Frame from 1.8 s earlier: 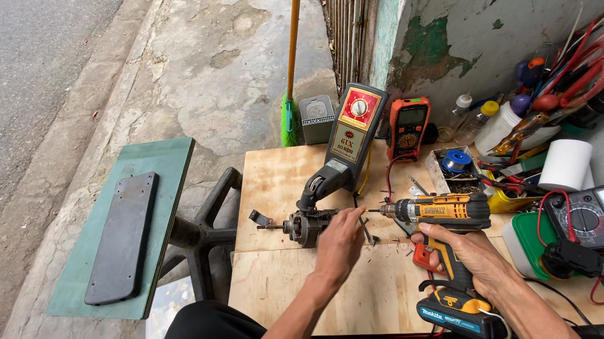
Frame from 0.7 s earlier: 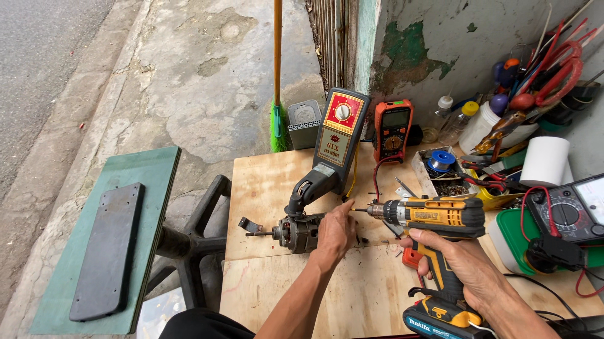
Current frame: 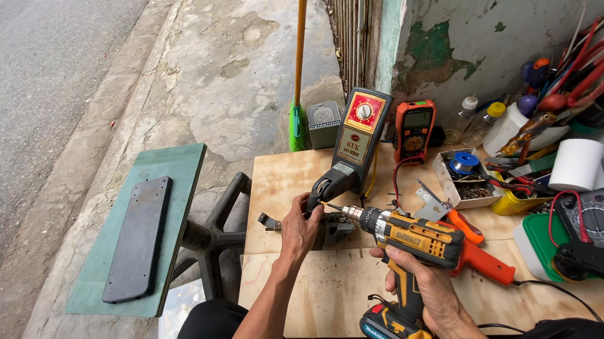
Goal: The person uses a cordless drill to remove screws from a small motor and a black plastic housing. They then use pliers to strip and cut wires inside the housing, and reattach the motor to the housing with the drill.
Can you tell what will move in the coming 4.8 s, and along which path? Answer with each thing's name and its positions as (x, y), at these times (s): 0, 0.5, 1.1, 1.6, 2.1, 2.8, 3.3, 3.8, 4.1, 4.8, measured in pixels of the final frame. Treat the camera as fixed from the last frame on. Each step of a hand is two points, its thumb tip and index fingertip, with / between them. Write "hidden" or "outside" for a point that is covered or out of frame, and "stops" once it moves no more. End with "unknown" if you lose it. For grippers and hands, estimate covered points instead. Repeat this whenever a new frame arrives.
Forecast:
yellow cordless drill: (415, 250) (412, 251) (411, 252) (412, 250) (412, 249) (413, 249) (413, 251) (413, 251) (412, 249) (415, 234)
black plastic fan housing with dial: (355, 143) (349, 141) stops
left hand: (320, 207)/(313, 194) (318, 203)/(312, 202) (318, 204)/(313, 202) (319, 204)/(312, 205) (317, 204)/(312, 204) (318, 204)/(311, 205) (318, 205)/(311, 204) (321, 210)/(312, 201) (322, 206)/(310, 198) (329, 194)/(317, 192)
right hand: (391, 248)/(382, 244) (387, 247)/(382, 236) (383, 252)/(376, 244) (387, 248)/(382, 240) (387, 248)/(384, 241) (388, 247)/(383, 241) (387, 248)/(379, 242) (390, 246)/(381, 236) (387, 248)/(377, 243) (393, 235)/(387, 232)

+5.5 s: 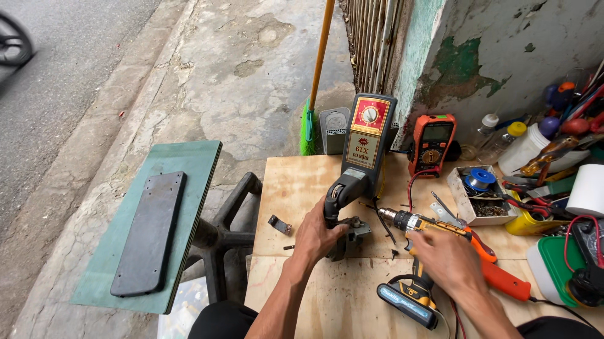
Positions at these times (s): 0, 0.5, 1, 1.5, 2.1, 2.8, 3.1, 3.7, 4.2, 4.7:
black plastic fan housing with dial: (363, 148) (358, 144) (365, 130) (366, 121) (381, 135) (387, 140) (384, 152) (374, 162) (369, 186) (369, 187)
small metal fan motor: (343, 237) (336, 239) (333, 239) (332, 245) (343, 257) (334, 258) (327, 257) (308, 251) (308, 254) (291, 262)
left hand: (346, 224)/(334, 198) (329, 226)/(327, 221) (327, 234)/(325, 232) (320, 244)/(318, 239) (341, 243)/(343, 222) (351, 241)/(342, 235) (349, 262)/(325, 253) (315, 265)/(305, 231) (324, 270)/(300, 239) (337, 270)/(332, 252)
right hand: (414, 232)/(432, 261) (332, 179)/(338, 198) (333, 175)/(339, 187) (337, 176)/(342, 188) (362, 193)/(356, 198) (365, 193)/(359, 199) (355, 208)/(354, 207) (358, 218)/(355, 216) (352, 238)/(348, 229) (360, 237)/(350, 228)

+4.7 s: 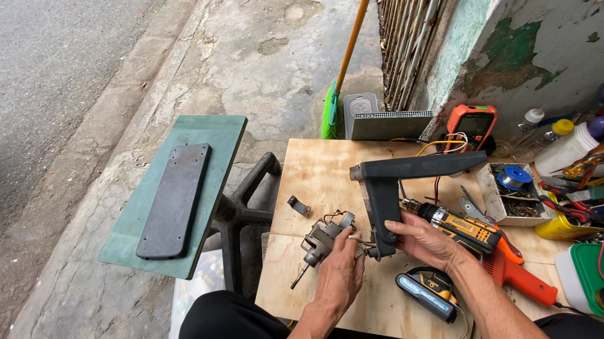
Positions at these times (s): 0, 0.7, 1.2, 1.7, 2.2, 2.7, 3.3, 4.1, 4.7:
black plastic fan housing with dial: (401, 174) (402, 177) (387, 183) (396, 187) (395, 188) (400, 188) (398, 189) (399, 193) (399, 194)
left hand: (360, 254)/(357, 236) (326, 217)/(333, 205) (345, 206)/(352, 194) (366, 225)/(362, 206) (381, 232)/(381, 217) (382, 217)/(371, 221) (365, 218)/(358, 220) (374, 239)/(375, 217) (374, 247)/(371, 236)
right hand: (387, 224)/(376, 214) (383, 243)/(365, 215) (391, 228)/(384, 215) (415, 204)/(407, 197) (408, 212)/(400, 187) (410, 218)/(404, 191) (404, 219)/(399, 194) (410, 224)/(404, 199) (412, 225)/(405, 201)

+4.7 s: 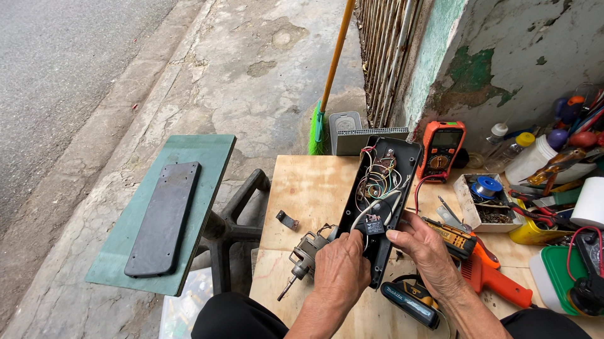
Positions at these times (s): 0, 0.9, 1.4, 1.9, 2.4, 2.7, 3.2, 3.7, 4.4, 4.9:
black plastic fan housing with dial: (377, 206) (376, 210) (385, 210) (387, 203) (386, 206) (391, 210) (389, 202) (392, 204) (392, 200) (386, 194)
left hand: (357, 257)/(354, 248) (351, 203)/(350, 196) (366, 200)/(362, 197) (374, 190)/(364, 189) (372, 191)/(361, 193) (379, 197)/(368, 198) (376, 230)/(369, 217) (375, 227)/(376, 217) (377, 221)/(379, 215) (382, 212)/(377, 214)
right hand: (390, 234)/(384, 213) (391, 232)/(385, 209) (402, 204)/(402, 195) (403, 208)/(399, 212) (398, 208)/(395, 201) (400, 209)/(399, 194) (393, 205)/(392, 200) (392, 203)/(387, 203) (388, 235)/(387, 236) (387, 232)/(382, 226)

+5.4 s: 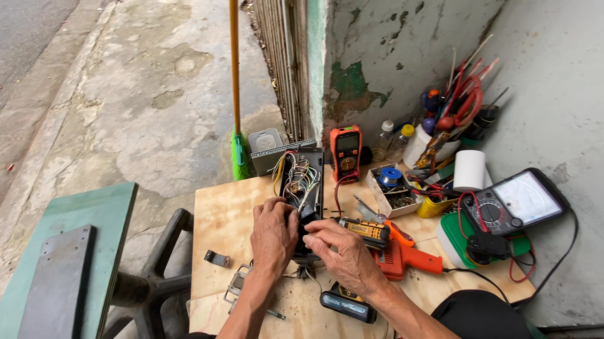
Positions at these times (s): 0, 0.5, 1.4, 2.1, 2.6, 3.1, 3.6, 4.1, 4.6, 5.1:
black plastic fan housing with dial: (300, 200) (317, 208) (293, 213) stops
white paper roll: (469, 170) (469, 170) (474, 174) (474, 158) (515, 290) (510, 298) (503, 282) (498, 274) (499, 267) (499, 267)
left hand: (295, 211)/(294, 213) (317, 196)/(312, 205) (469, 182)/(456, 178) (487, 175)/(454, 166) (511, 297)/(510, 258) (501, 310)/(505, 278) (481, 301)/(487, 266) (445, 244)/(454, 229) (425, 199)/(424, 181) (426, 197)/(425, 181)
right hand: (307, 241)/(308, 244) (336, 243)/(325, 216) (483, 176)/(496, 172) (492, 163)/(498, 159) (495, 308)/(525, 275) (488, 309)/(527, 300) (478, 293)/(516, 286) (510, 266)/(514, 266) (471, 175)/(469, 166) (451, 177)/(448, 166)

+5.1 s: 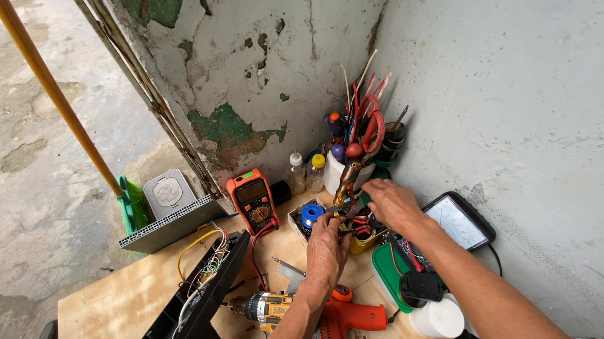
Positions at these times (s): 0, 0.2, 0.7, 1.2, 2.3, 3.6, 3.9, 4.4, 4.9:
green utility knife: (370, 188) (364, 199) (340, 241) (306, 286) (351, 296) stops
orange soldering gun: (347, 317) (347, 317) (347, 317) (347, 317) (351, 331) (328, 337) (328, 337) hidden hidden
orange-handled screwdriver: (341, 293) (341, 293) (341, 293) (341, 293) (328, 294) (341, 317) stops
left hand: (348, 238)/(344, 219) (351, 238)/(344, 223) (349, 255)/(331, 221) (324, 302)/(313, 290) (346, 334)/(341, 305) (339, 262)/(346, 246) (341, 235)/(329, 210) (346, 232)/(344, 231) (350, 242)/(350, 245)
right hand: (371, 203)/(366, 189) (378, 209)/(364, 194) (343, 234)/(332, 213) (302, 276)/(299, 249) (339, 281)/(333, 277) (376, 217)/(373, 225) (369, 207)/(364, 193) (369, 212)/(354, 197) (369, 215)/(361, 209)

